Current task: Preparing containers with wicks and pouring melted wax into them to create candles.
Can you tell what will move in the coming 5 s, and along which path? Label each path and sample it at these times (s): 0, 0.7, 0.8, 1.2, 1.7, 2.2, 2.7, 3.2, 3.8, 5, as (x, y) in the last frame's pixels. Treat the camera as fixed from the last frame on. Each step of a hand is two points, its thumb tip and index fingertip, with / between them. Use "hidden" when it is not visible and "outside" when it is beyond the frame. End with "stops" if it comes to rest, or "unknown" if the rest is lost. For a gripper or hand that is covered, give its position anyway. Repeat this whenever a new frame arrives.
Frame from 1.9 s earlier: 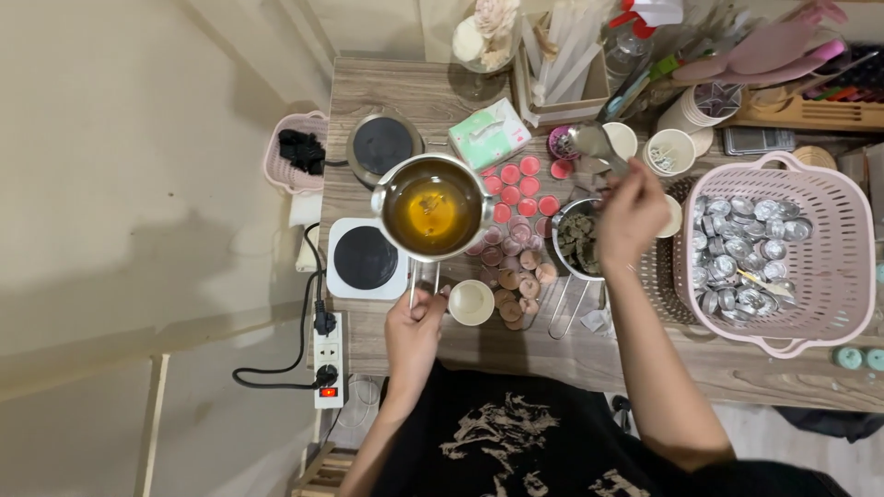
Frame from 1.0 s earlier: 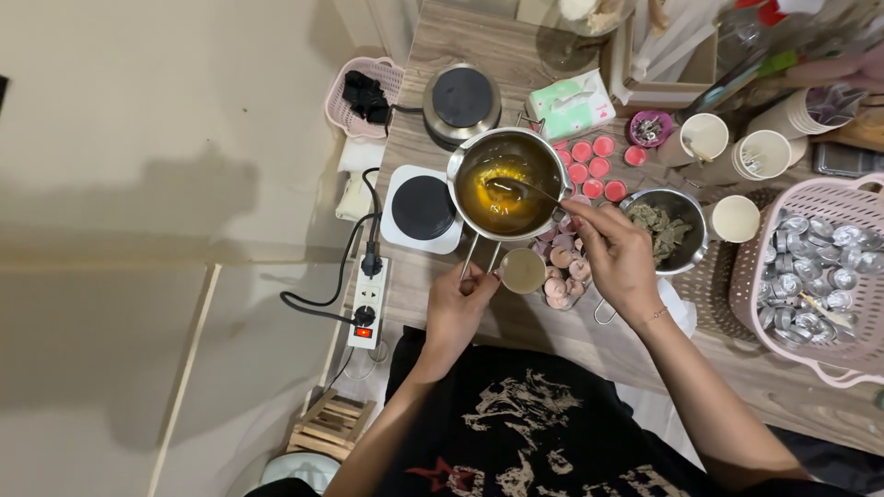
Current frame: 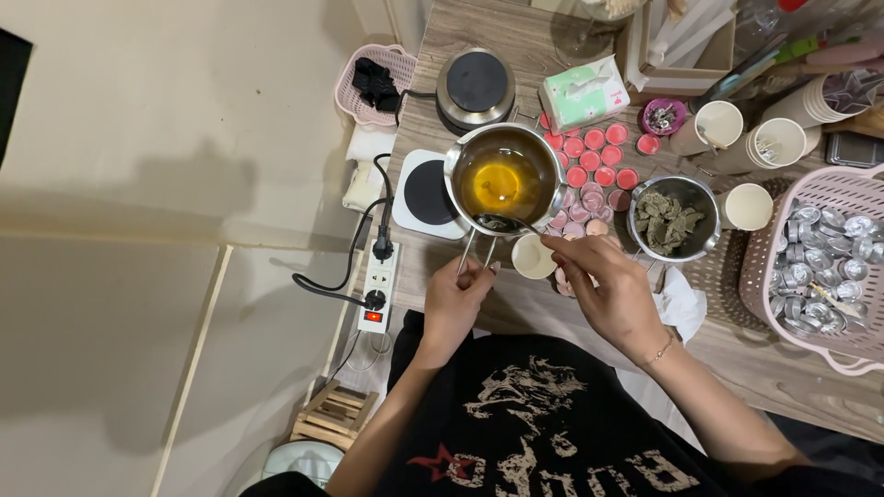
steel melting pot with wire handle: (504, 179) (511, 184) (514, 184) (521, 188) (525, 184) (519, 179) (516, 170) (534, 176) (529, 179) (526, 178)
metal spoon: (514, 228) (520, 230) (522, 229) (524, 222) (528, 206) (681, 146) (697, 132) (596, 166) (560, 187) (528, 222)
left hand: (495, 267)/(483, 287) (497, 271)/(485, 288) (497, 272)/(486, 287) (501, 272)/(491, 286) (504, 269)/(493, 285) (497, 266)/(491, 276) (499, 261)/(493, 271) (510, 266)/(500, 277) (504, 268)/(489, 284) (498, 269)/(489, 280)
right hand: (560, 261)/(547, 237) (569, 268)/(551, 239) (572, 267)/(555, 237) (570, 244)/(557, 227) (590, 228)/(570, 217) (723, 181)/(710, 169) (695, 155)/(702, 141) (662, 194)/(649, 177) (618, 209)/(608, 193) (578, 258)/(566, 234)

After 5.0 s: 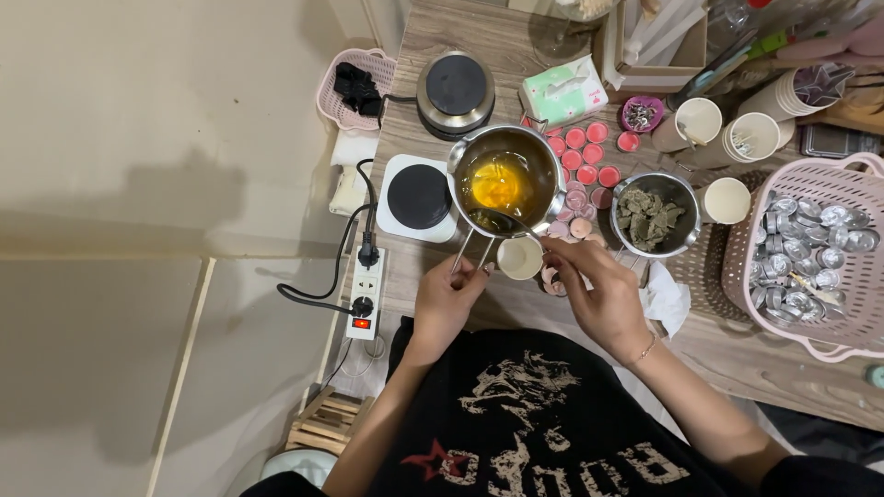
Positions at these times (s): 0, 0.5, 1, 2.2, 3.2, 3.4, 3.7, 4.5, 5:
steel melting pot with wire handle: (507, 182) (505, 187) (501, 188) (500, 191) (488, 191) (487, 190) (487, 189) (501, 195) (505, 204)
metal spoon: (510, 226) (509, 237) (506, 238) (503, 218) (670, 140) (668, 129) (685, 130) (540, 211) (548, 221)
left hand: (484, 273)/(477, 285) (485, 278)/(477, 289) (482, 280)/(476, 289) (482, 276)/(477, 287) (469, 280)/(464, 292) (469, 280)/(465, 293) (472, 278)/(467, 293) (467, 282)/(459, 296) (464, 288)/(454, 301)
right hand: (560, 260)/(547, 237) (551, 284)/(535, 256) (547, 284)/(531, 256) (556, 234)/(542, 221) (696, 159)/(696, 149) (671, 151)/(677, 137) (689, 161)/(694, 144) (564, 249)/(567, 226) (585, 271)/(584, 249)

